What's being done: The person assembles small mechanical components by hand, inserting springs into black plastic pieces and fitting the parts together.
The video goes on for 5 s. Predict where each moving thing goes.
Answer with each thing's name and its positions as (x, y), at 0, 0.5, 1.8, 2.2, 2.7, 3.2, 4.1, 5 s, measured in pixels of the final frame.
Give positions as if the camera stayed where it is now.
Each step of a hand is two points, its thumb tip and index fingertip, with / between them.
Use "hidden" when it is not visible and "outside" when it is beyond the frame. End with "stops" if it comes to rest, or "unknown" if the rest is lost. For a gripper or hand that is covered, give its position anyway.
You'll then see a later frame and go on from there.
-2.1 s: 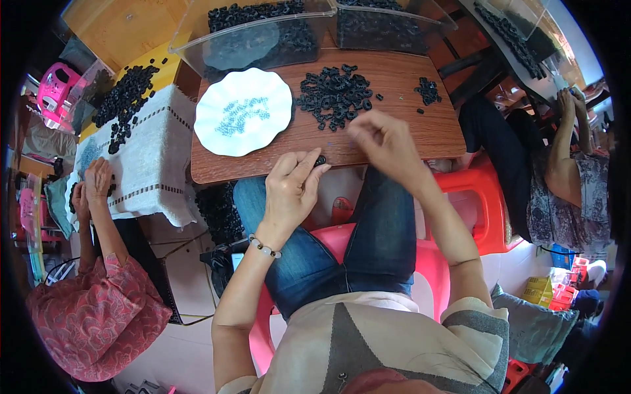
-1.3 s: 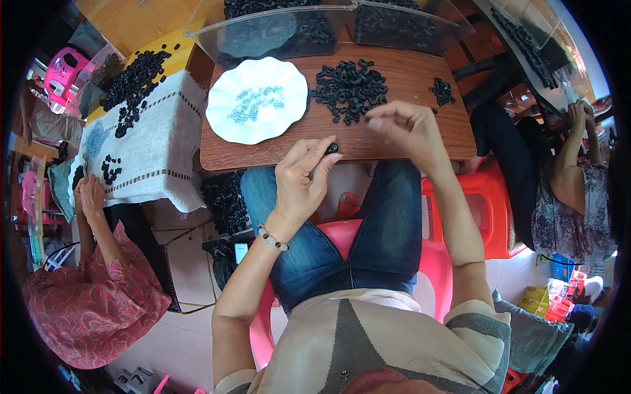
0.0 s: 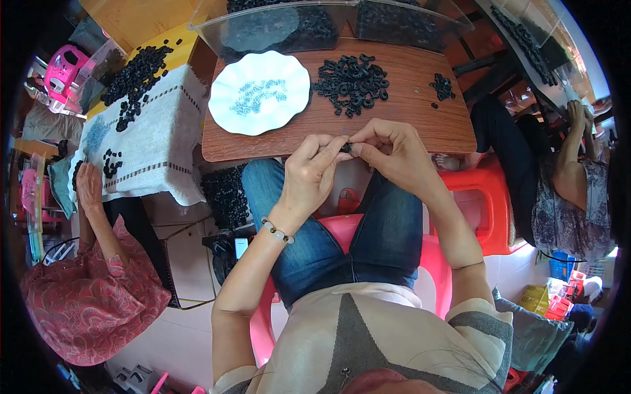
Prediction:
black plastic housing: (345, 148) (345, 150) (348, 149) (348, 151) (352, 157) (363, 165) (361, 166) (347, 152)
left hand: (342, 154)/(348, 136) (341, 156)/(347, 139) (349, 157)/(352, 141) (349, 159)/(351, 140) (342, 165)/(353, 146) (351, 175)/(363, 156) (353, 174)/(361, 155) (353, 169)/(343, 144)
right hand: (358, 149)/(354, 145) (355, 151)/(355, 149) (371, 146)/(365, 134) (363, 153)/(360, 150) (362, 161)/(364, 162) (373, 166)/(373, 164) (374, 159)/(341, 159) (353, 142)/(347, 139)

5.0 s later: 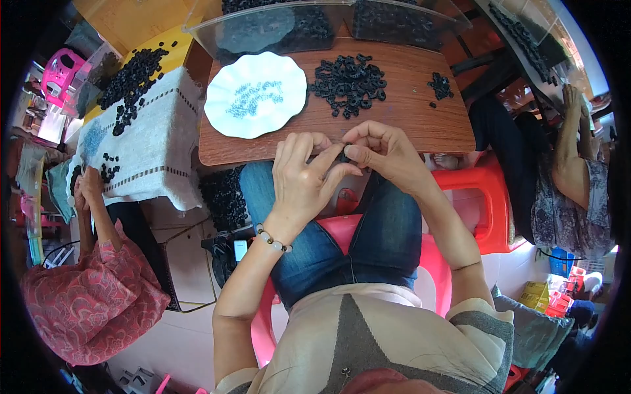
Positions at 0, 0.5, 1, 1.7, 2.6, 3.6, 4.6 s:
black plastic housing: hidden hidden hidden (345, 107) (312, 132) (288, 119) (300, 125)
left hand: (350, 172)/(340, 147) (342, 160)/(335, 155) (338, 154)/(330, 156) (332, 148)/(323, 122) (316, 136)/(309, 122) (294, 122)/(290, 110) (306, 132)/(299, 114)
right hand: (350, 145)/(344, 142) outside (371, 70)/(365, 53) (352, 106)/(341, 95) (296, 87)/(291, 83) (288, 76)/(287, 81) (308, 121)/(306, 115)

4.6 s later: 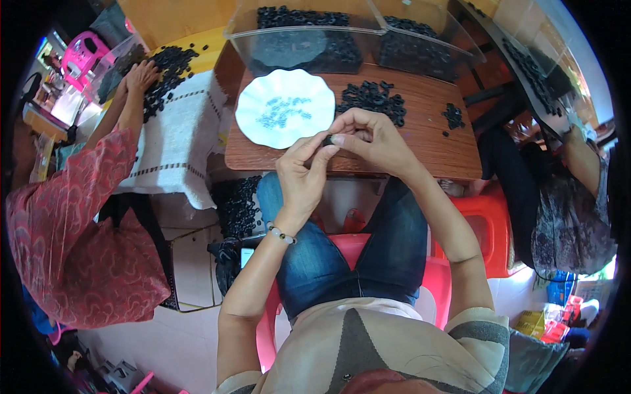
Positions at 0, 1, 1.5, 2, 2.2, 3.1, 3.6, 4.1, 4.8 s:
black plastic housing: (328, 140) (341, 149) (341, 147) (342, 144) (343, 143) (339, 147) (346, 153) (349, 154) (357, 165)
small black plastic insert: hidden hidden (393, 100) (362, 124) (357, 131) (355, 143) (352, 151) (355, 154) hidden
left hand: (333, 147)/(328, 129) (345, 157)/(342, 140) (347, 156)/(343, 140) (349, 151)/(343, 136) (347, 151)/(343, 136) (341, 156)/(341, 138) (344, 161)/(348, 142) (344, 161)/(350, 143) (342, 174)/(356, 156)
right hand: (336, 137)/(334, 131) (406, 97)/(406, 95) (395, 95)/(391, 94) (366, 119)/(357, 115) (363, 130)/(353, 123) (360, 144)/(355, 138) (358, 151)/(355, 148) (359, 154)/(357, 151) (364, 166)/(366, 167)

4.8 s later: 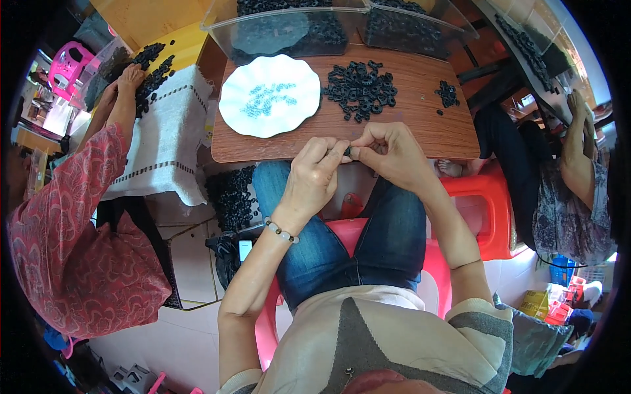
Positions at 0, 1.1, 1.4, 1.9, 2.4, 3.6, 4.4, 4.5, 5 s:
black plastic housing: (347, 151) (361, 153) (361, 160) (354, 149) (395, 57) hidden hidden hidden hidden
black plastic housing: hidden hidden hidden hidden hidden (350, 120) (321, 127) stops
left hand: (333, 160)/(346, 141) (348, 161)/(360, 141) (347, 166)/(362, 147) (353, 163)/(352, 139) (350, 157)/(346, 144) (339, 142)/(333, 125) (326, 129)/(326, 119) (326, 129)/(326, 119) (322, 128)/(319, 116)
right hand: (355, 151)/(357, 152) (373, 149)/(342, 146) (369, 151)/(343, 151) (370, 133)/(347, 143) (402, 54)/(400, 50) (354, 125)/(351, 114) (297, 84)/(295, 79) (297, 85)/(296, 79) (291, 86)/(295, 81)

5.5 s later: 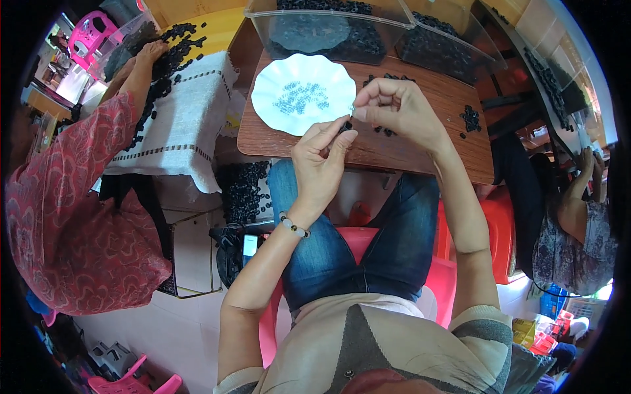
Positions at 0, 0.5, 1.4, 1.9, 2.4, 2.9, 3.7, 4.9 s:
black plastic housing: (347, 126) (359, 138) (369, 150) (372, 157) (369, 155) (366, 154) (370, 152) (376, 154)
small metal spring: (352, 111) (372, 134) (379, 150) hidden hidden hidden hidden hidden
small black plastic insert: hidden hidden hidden hidden hidden (412, 88) (393, 136) (386, 153)
left hand: (353, 134)/(348, 116) (366, 150)/(364, 128) (368, 159)/(372, 142) (372, 164)/(378, 147) (369, 164)/(372, 143) (370, 162)/(369, 144) (373, 160)/(373, 143) (374, 164)/(380, 147)
right hand: (356, 112)/(356, 108) (382, 139)/(381, 130) (384, 154)/(384, 150) (377, 161)/(380, 154) (399, 121)/(397, 123) (414, 88)/(415, 86) (399, 134)/(391, 127) (392, 154)/(389, 147)

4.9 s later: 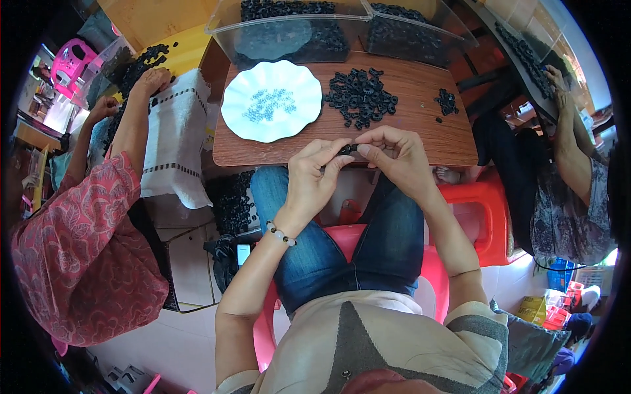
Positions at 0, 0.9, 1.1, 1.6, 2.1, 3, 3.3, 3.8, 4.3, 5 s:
black plastic housing: (346, 150) (348, 153) (348, 151) (348, 153) (349, 155) (346, 150) (347, 150) (339, 150) (363, 167) (371, 179)
small black plastic insert: (355, 147) (355, 151) (355, 150) (354, 151) (355, 154) (356, 149) (356, 147) (380, 159) (379, 177) (377, 179)
left hand: (345, 160)/(348, 141) (347, 162)/(352, 143) (344, 159)/(350, 141) (346, 161)/(351, 142) (340, 162)/(350, 146) (347, 157)/(348, 143) (349, 159)/(349, 144) (343, 159)/(340, 144) (361, 176)/(365, 160) (367, 186)/(373, 170)
right hand: (361, 147)/(357, 141) (359, 149)/(356, 147) (359, 149)/(357, 148) (359, 150)/(357, 147) (359, 153)/(359, 153) (359, 156)/(356, 144) (363, 150)/(360, 142) (385, 158)/(380, 154) (386, 177)/(380, 173) (382, 181)/(379, 179)

